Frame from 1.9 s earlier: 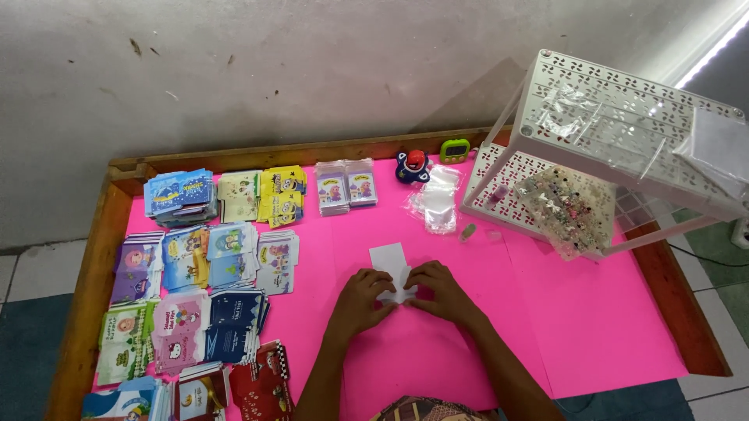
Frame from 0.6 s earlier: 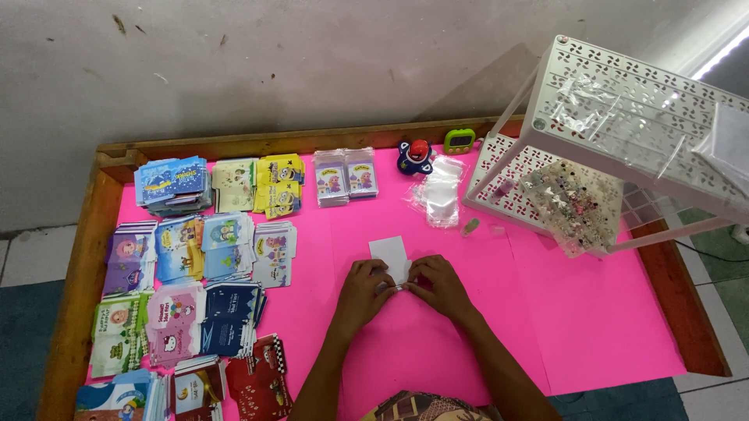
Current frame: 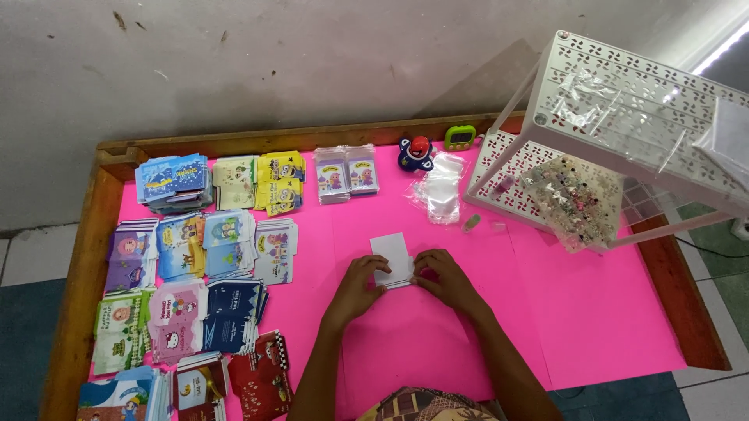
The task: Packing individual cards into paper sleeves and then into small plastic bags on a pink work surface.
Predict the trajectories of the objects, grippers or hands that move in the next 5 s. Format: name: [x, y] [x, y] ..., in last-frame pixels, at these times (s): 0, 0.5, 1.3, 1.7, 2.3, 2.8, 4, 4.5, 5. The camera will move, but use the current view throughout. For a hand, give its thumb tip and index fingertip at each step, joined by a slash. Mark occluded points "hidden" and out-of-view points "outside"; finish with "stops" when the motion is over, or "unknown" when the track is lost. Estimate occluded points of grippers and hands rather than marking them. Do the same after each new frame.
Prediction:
white paper sleeve with purple cartoon print: [392, 260] [393, 260] [393, 260] [392, 261] [393, 260] [392, 261] [393, 260] [396, 262] [395, 282]
left hand: [385, 290]/[390, 274] [387, 289]/[391, 272] [381, 293]/[390, 270] [379, 293]/[389, 269] [381, 292]/[390, 267] [380, 292]/[389, 268] [379, 291]/[389, 269] [402, 292]/[395, 266] [396, 271]/[390, 255]
right hand: [413, 279]/[415, 275] [392, 289]/[400, 290] [394, 292]/[402, 292] [417, 285]/[426, 287] [392, 291]/[400, 293] [417, 286]/[425, 289] [415, 287]/[423, 289] [416, 270]/[425, 251] [409, 278]/[408, 256]

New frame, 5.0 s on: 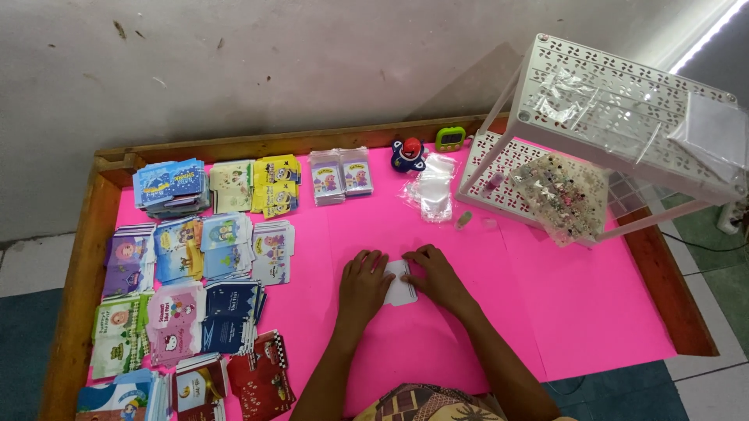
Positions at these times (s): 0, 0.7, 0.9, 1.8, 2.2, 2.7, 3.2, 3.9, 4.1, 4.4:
white paper sleeve with purple cartoon print: [392, 283] [394, 285] [395, 292] [392, 289] [394, 292] [392, 299] [396, 292] [394, 299] stops
left hand: [393, 273]/[387, 257] [394, 274]/[388, 264] [391, 271]/[388, 269] stops
right hand: [406, 279]/[405, 258] [405, 280]/[406, 262] [406, 278]/[406, 265] [404, 262]/[394, 255] [397, 262]/[395, 268] [395, 266]/[393, 269] [403, 258]/[399, 263] [397, 264]/[396, 268] stops

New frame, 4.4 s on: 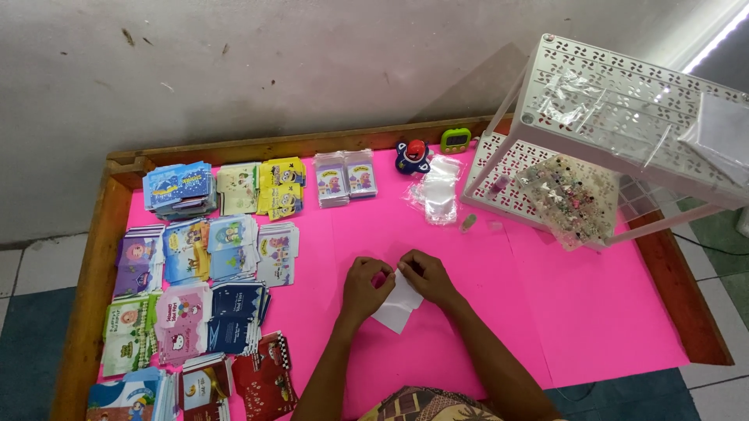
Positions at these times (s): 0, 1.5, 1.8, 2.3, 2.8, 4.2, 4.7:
white paper sleeve with purple cartoon print: [398, 301] [398, 304] [403, 290] [398, 304] [402, 297] [399, 273] [397, 290]
left hand: [390, 277]/[391, 277] [390, 276]/[390, 276] [390, 279]/[388, 279] [392, 275]/[390, 275] [391, 278]/[390, 279] [382, 264]/[379, 260] [385, 268]/[384, 266]
right hand: [401, 265]/[399, 270] [399, 268]/[397, 272] [411, 255]/[408, 262] [399, 266]/[399, 271] [405, 260]/[403, 266] [412, 251]/[411, 253] [403, 265]/[400, 262]

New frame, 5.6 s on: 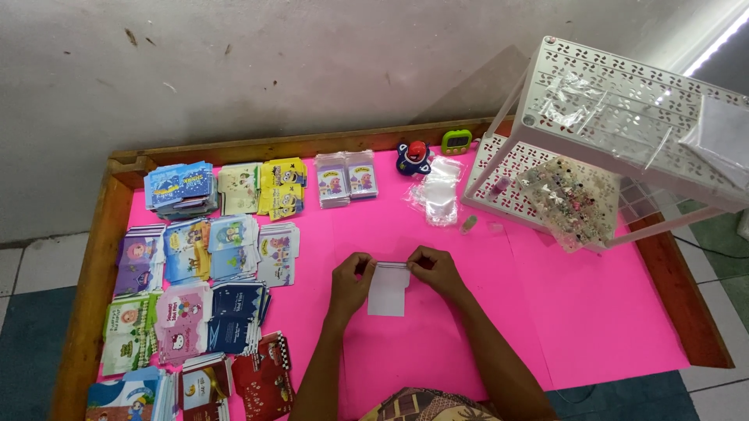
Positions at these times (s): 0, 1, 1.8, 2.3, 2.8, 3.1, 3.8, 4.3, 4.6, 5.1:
white paper sleeve with purple cartoon print: [389, 289] [391, 290] [376, 238] [390, 239] [390, 242] [388, 255] [388, 274] [391, 276] [393, 283] [392, 294]
left hand: [371, 261]/[372, 264] [375, 261]/[376, 266] [367, 260]/[353, 250] [391, 270]/[384, 262] [394, 273]/[385, 267] [378, 257]/[376, 254] [367, 264]/[378, 263] [382, 267]/[380, 259] [386, 269]/[386, 268] [388, 271]/[389, 273]
right hand: [411, 265]/[409, 266] [406, 266]/[405, 263] [417, 247]/[416, 245] [393, 268]/[395, 267] [402, 258]/[404, 262] [398, 266]/[404, 266] [405, 264]/[399, 258] [405, 259]/[401, 260] [400, 263]/[397, 266] [397, 267]/[394, 271]

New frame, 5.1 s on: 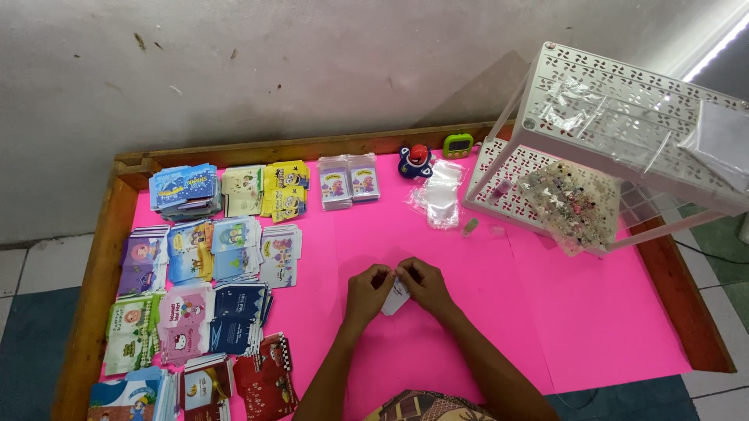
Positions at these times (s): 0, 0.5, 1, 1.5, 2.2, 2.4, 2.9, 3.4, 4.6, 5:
white paper sleeve with purple cartoon print: [394, 296] [396, 297] [407, 276] [396, 284] [394, 289] [397, 292] [397, 293] [379, 282] [378, 276] [387, 290]
left hand: [391, 273]/[392, 275] [390, 274]/[391, 278] [384, 273]/[385, 278] [389, 269]/[390, 269] [389, 269]/[392, 268] [391, 271]/[391, 271] [389, 271]/[390, 272] [368, 263]/[371, 264] [389, 266]/[384, 264] [391, 270]/[388, 268]
right hand: [400, 269]/[397, 273] [402, 269]/[400, 272] [417, 253]/[415, 257] [408, 263]/[403, 259] [398, 274]/[396, 273] [398, 275]/[396, 274] [399, 276]/[399, 275] [399, 280]/[399, 278] stops

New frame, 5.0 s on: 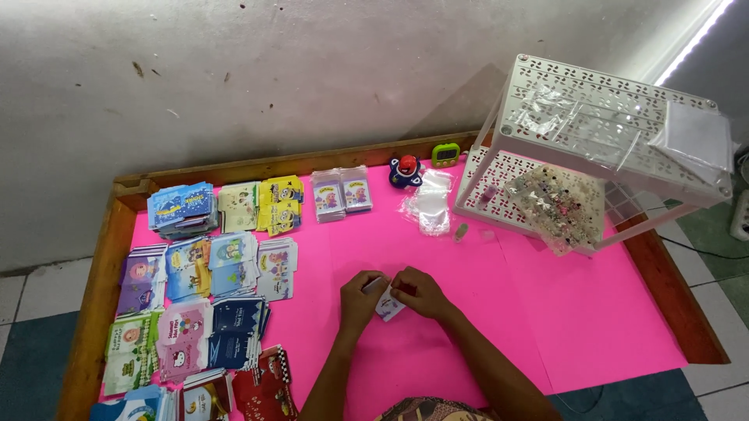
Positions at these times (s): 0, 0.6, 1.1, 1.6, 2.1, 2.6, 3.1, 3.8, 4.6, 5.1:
white paper sleeve with purple cartoon print: [385, 299] [392, 306] [377, 296] [378, 283] [381, 266] [391, 294] [381, 293] [379, 268] [390, 268] [391, 266]
left hand: [388, 279]/[385, 278] [389, 283]/[388, 287] [366, 271]/[367, 278] [365, 266]/[365, 268] [377, 270]/[362, 258] [392, 277]/[386, 270] [374, 270]/[376, 279] [368, 265]/[362, 255] [396, 282]/[382, 265] [398, 280]/[384, 267]
right hand: [392, 291]/[394, 291] [395, 286]/[393, 289] [395, 291]/[397, 295] [388, 290]/[391, 280] [404, 272]/[397, 270] [395, 281]/[393, 282] [395, 284]/[398, 288] [400, 268]/[398, 272] [400, 266]/[401, 267] [406, 265]/[406, 271]

